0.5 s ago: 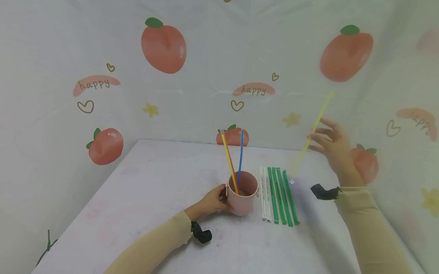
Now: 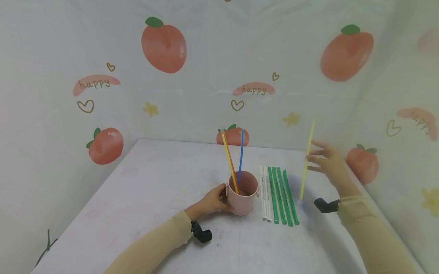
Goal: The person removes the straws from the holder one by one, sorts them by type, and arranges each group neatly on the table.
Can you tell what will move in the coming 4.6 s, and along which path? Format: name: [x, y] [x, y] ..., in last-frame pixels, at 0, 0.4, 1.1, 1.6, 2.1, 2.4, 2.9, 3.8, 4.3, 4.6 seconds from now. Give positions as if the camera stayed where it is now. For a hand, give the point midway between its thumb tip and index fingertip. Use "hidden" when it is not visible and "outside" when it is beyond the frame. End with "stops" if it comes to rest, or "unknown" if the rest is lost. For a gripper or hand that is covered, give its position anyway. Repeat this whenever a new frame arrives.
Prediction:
yellow straw: [307, 160] [302, 175] [299, 191] [296, 194] stops
right hand: [308, 149] [304, 165] [298, 183] [295, 187] [294, 188] [293, 189] [294, 188] [295, 189] [295, 189] [296, 183]

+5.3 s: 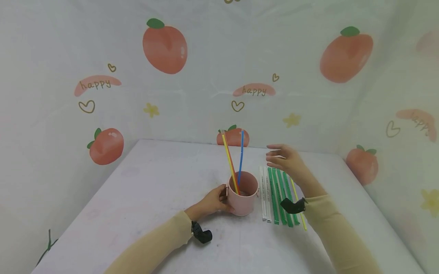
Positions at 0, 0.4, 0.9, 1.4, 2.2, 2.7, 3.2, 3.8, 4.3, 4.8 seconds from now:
yellow straw: [230, 164] [230, 164] [230, 164] [230, 164] [229, 163] [229, 163] [232, 163] [238, 160] [249, 158] [274, 145]
right hand: [266, 154] [246, 158] [234, 165] [233, 167] [231, 171] [231, 172] [233, 171] [238, 165] [249, 157] [277, 140]

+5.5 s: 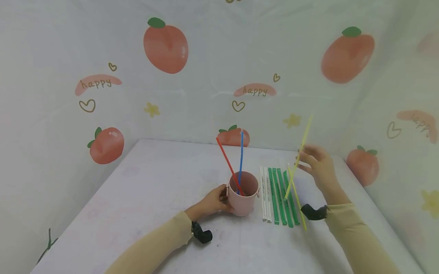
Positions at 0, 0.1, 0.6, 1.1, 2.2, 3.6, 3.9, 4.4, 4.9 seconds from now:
yellow straw: [299, 157] [300, 160] [302, 175] [304, 189] [303, 197] stops
right hand: [300, 151] [301, 153] [302, 166] [304, 179] [301, 189] stops

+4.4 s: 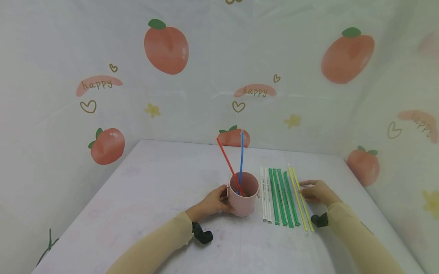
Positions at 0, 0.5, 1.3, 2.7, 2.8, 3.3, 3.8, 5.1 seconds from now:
right hand: [301, 190] [301, 190] [302, 189] [255, 151] [252, 152] [243, 156] [239, 159] [246, 160]

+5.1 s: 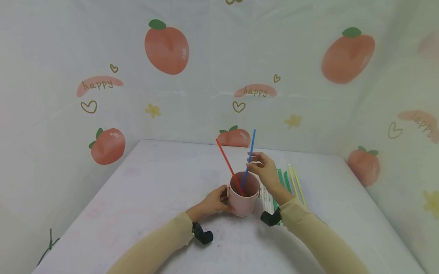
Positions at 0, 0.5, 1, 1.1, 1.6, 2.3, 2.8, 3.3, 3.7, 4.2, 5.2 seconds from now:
blue straw: [249, 161] [267, 155] [289, 147] [293, 147] [304, 160] [312, 179] [314, 190] [311, 197] stops
right hand: [246, 160] [268, 148] [292, 139] [296, 139] [308, 146] [311, 166] [311, 178] [307, 187] stops

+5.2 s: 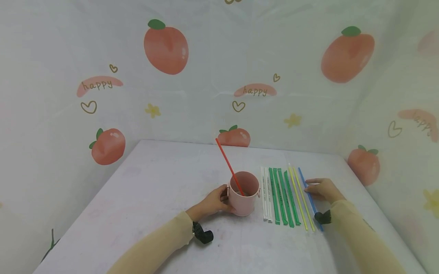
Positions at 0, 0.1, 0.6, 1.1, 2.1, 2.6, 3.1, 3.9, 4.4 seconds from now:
right hand: [306, 188] [306, 188] [307, 188] [307, 189] [309, 181] [290, 153] [257, 150] [233, 162] [229, 166]

